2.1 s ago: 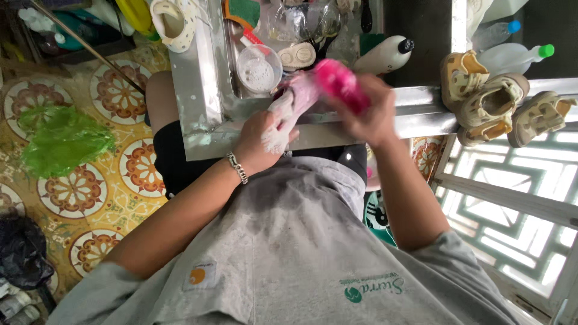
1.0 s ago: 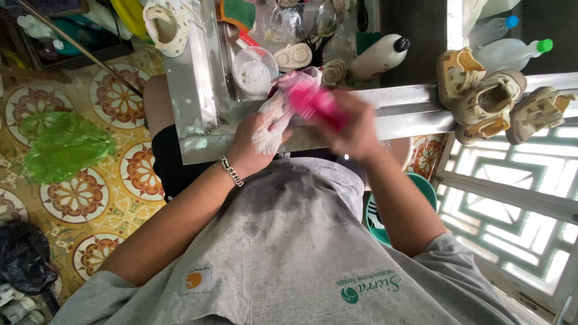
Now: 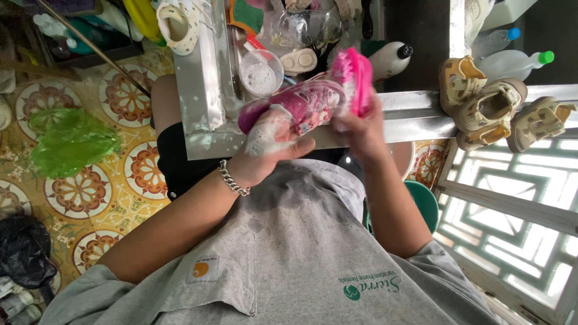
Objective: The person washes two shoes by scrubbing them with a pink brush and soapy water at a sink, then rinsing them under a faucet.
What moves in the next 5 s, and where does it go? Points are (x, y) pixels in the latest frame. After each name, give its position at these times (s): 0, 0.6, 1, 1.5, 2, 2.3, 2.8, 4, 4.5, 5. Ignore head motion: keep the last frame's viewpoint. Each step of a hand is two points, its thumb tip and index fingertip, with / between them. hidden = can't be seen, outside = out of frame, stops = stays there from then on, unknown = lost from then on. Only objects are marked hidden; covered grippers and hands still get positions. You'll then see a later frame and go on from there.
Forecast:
pink scrub brush: (353, 81) (327, 112) (317, 120) (315, 117) (334, 97) (330, 101) (347, 92) (323, 96) (332, 92) (325, 99)
pink child's slide sandal: (294, 106) (282, 120) (280, 119) (278, 123) (288, 107) (291, 101) (290, 105) (286, 106) stops
left hand: (317, 137)/(312, 104) (303, 161)/(310, 130) (306, 165)/(309, 136) (309, 165)/(314, 129) (300, 164)/(309, 109) (288, 152)/(305, 110) (286, 155)/(295, 142) (297, 93)/(292, 105) (292, 98)/(287, 117) (289, 101)/(283, 112)
right hand: (339, 109)/(348, 86) (312, 131)/(320, 118) (315, 133)/(321, 115) (305, 135)/(308, 112) (316, 122)/(321, 107) (314, 125)/(319, 111) (328, 112)/(337, 101) (324, 111)/(327, 97) (323, 109)/(328, 94) (319, 113)/(327, 101)

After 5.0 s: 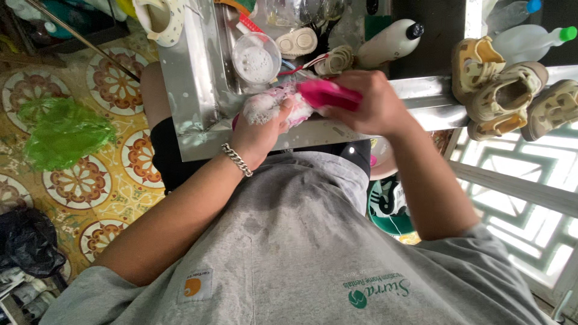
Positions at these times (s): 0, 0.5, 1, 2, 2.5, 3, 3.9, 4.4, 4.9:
pink scrub brush: (329, 96) (325, 85) (369, 71) (356, 62) (312, 58) (309, 47) (315, 46) (305, 74) (300, 69)
pink child's slide sandal: (284, 105) (284, 102) (303, 77) (296, 34) outside outside (295, 0) outside (291, 6)
left hand: (290, 98)/(284, 109) (289, 98)/(287, 114) (305, 87)/(306, 76) (270, 5)/(288, 5) outside outside outside outside outside
right hand: (323, 111)/(331, 98) (319, 102)/(325, 86) (357, 96)/(358, 76) (332, 82)/(356, 62) (299, 64)/(308, 76) (290, 58)/(308, 72) (292, 57)/(311, 69) (289, 76)/(304, 85) (289, 78)/(295, 84)

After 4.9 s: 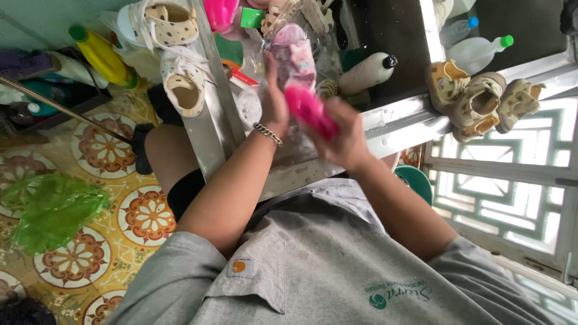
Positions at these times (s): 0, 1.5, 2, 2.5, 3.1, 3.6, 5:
pink scrub brush: (311, 112) (315, 81) stops
pink child's slide sandal: (294, 63) (284, 71) (294, 69) (306, 43) (315, 25) (319, 31) (320, 29)
left hand: (265, 56)/(284, 50) (257, 39)/(269, 45) (271, 36)/(285, 51) (292, 3)/(291, 31) outside outside (299, 8)/(309, 21)

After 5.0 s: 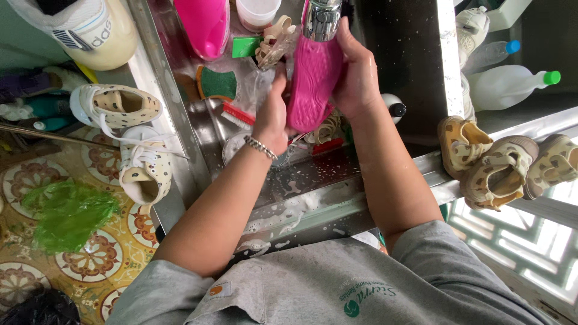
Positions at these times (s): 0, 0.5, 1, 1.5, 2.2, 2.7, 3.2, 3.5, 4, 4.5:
pink child's slide sandal: (313, 79) (322, 71) (307, 73) (296, 83) (372, 63) (490, 236) (387, 224) stops
left hand: (284, 70)/(301, 73) (316, 79)/(305, 78) (321, 94)/(284, 60) (290, 64)/(299, 85) (303, 79)/(302, 79) (292, 61)/(293, 61) (280, 28)/(305, 1) (326, 78)/(311, 92) (263, 185)/(260, 183) (170, 207)/(150, 211)
right hand: (343, 20)/(316, 27) (335, 39)/(325, 42) (342, 27)/(294, 41) (323, 48)/(308, 50) (419, 60)/(420, 68) (528, 250)/(533, 249) (461, 233)/(469, 228) (448, 227)/(451, 225) (318, 109)/(317, 102) (291, 89)/(297, 99)

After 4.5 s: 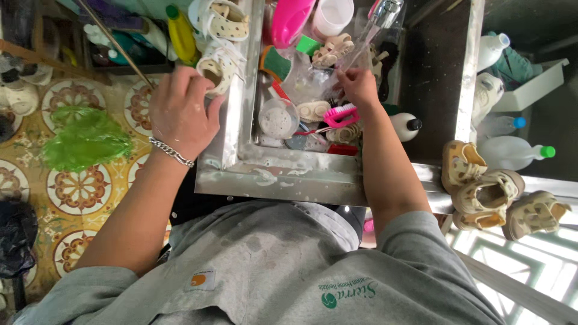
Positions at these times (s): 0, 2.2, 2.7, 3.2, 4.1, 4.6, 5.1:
pink scrub brush: (341, 116) (363, 59) (425, 67) (424, 65) (267, 124) (316, 103) (333, 158)
beige child's sandal: (332, 50) (332, 50) (332, 50) (339, 53) (241, 158) (253, 163) (296, 168)
right hand: (335, 76)/(336, 86) (375, 51)/(349, 60) (427, 57)/(417, 60) (429, 55)/(415, 59) (271, 130)/(277, 120) (307, 125)/(316, 91) (319, 169)/(334, 155)

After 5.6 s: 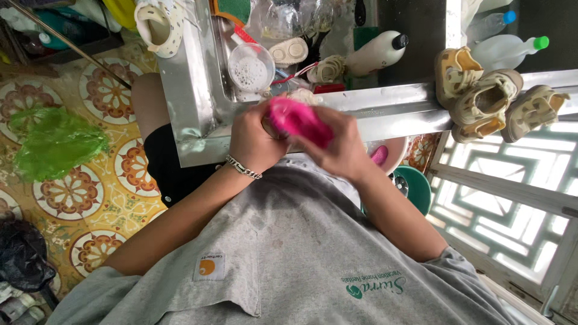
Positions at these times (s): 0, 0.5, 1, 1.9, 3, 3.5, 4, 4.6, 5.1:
pink scrub brush: (300, 123) (331, 105) (309, 121) (325, 103) (335, 120) (306, 125) (291, 138) (311, 121) (294, 129)
beige child's sandal: (294, 104) (291, 117) (286, 123) (286, 121) (293, 119) (290, 123) (293, 114) (289, 124) (301, 111)
left hand: (302, 129)/(291, 100) (295, 134)/(290, 101) (292, 132)/(288, 109) (292, 137)/(288, 104) (293, 140)/(284, 106) (291, 139)/(284, 119) (288, 139)/(282, 117) (290, 138)/(284, 118) (289, 139)/(279, 126)
right hand: (292, 136)/(303, 119) (313, 125)/(326, 120) (300, 139)/(313, 132) (310, 133)/(317, 124) (316, 142)/(328, 141) (295, 142)/(306, 130) (290, 150)/(295, 136) (299, 138)/(313, 127) (293, 132)/(306, 134)

